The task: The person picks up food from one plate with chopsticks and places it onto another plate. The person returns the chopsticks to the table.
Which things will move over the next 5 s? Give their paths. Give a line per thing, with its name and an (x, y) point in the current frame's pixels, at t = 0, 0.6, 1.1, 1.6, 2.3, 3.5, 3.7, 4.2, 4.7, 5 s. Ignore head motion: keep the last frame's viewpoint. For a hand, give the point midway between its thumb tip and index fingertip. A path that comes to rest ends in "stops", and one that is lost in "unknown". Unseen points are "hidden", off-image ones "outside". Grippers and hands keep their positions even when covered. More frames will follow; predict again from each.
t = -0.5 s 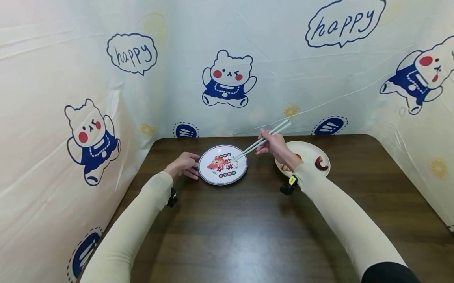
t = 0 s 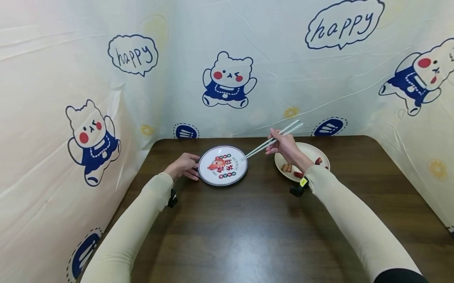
pale chopsticks: (272, 140) (284, 137) (292, 137) (301, 139) (314, 138) (332, 144) (333, 145) stops
right hand: (264, 134) (276, 130) (285, 131) (292, 133) (304, 133) (322, 139) (323, 140) (325, 141) (323, 142) (322, 142)

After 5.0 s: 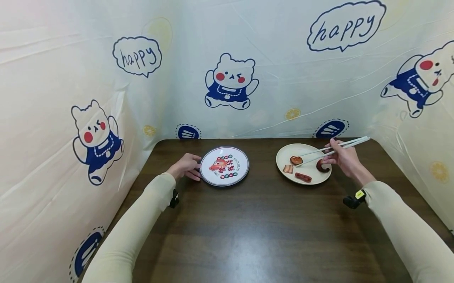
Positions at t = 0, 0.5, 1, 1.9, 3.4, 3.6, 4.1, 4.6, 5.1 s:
pale chopsticks: (333, 149) (331, 150) (329, 148) (327, 145) (321, 139) (320, 138) (315, 137) (307, 135) (300, 135)
round brown food piece: (297, 160) (295, 159) (294, 159) (291, 155) (289, 152) (288, 151) (283, 151) (277, 150) (270, 150)
right hand: (323, 143) (322, 144) (321, 143) (319, 140) (314, 134) (312, 133) (308, 132) (299, 130) (293, 130)

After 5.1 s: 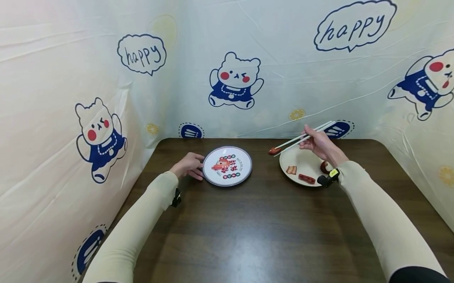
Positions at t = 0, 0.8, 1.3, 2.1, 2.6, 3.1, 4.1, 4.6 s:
pale chopsticks: (304, 136) (290, 138) (281, 140) (272, 142) (268, 143) (266, 144) (262, 145) (261, 145)
round brown food piece: (275, 151) (262, 154) (253, 155) (244, 156) (239, 157) (237, 158) (234, 158) (232, 158)
right hand: (298, 130) (284, 132) (275, 134) (266, 136) (261, 137) (259, 138) (255, 139) (253, 139)

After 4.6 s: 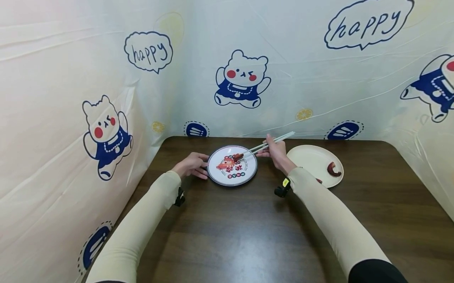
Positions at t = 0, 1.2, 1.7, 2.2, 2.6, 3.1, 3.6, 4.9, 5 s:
pale chopsticks: (267, 145) (265, 144) (268, 143) (270, 144) (270, 144) (272, 143) (277, 141) (291, 140) (292, 140)
right hand: (259, 139) (257, 138) (261, 137) (262, 138) (262, 138) (264, 136) (268, 135) (284, 132) (286, 133)

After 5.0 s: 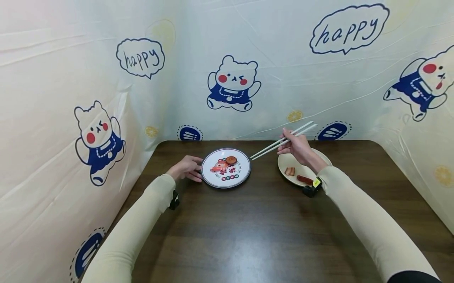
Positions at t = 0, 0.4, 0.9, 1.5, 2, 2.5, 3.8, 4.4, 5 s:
pale chopsticks: (283, 141) (289, 141) (299, 140) (307, 142) (317, 144) (323, 149) (322, 155) (321, 152) (318, 148)
right hand: (276, 134) (281, 134) (292, 133) (301, 135) (310, 138) (315, 143) (313, 149) (309, 147) (304, 146)

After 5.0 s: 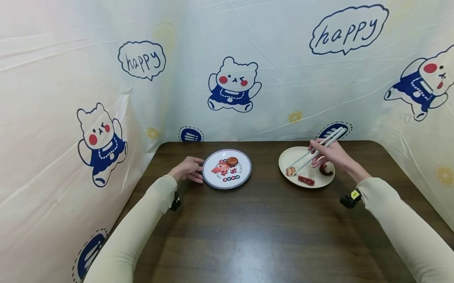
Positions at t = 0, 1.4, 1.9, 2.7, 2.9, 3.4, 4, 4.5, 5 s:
pale chopsticks: (319, 149) (323, 153) (327, 152) (330, 146) (330, 146) (329, 145) (327, 142) (321, 139) (315, 139)
striped pork belly slice: (291, 171) (291, 170) (293, 165) (296, 157) (296, 156) (297, 155) (294, 154) (290, 152) (284, 151)
right hand: (305, 146) (314, 146) (319, 146) (324, 141) (324, 140) (323, 139) (321, 136) (316, 134) (309, 132)

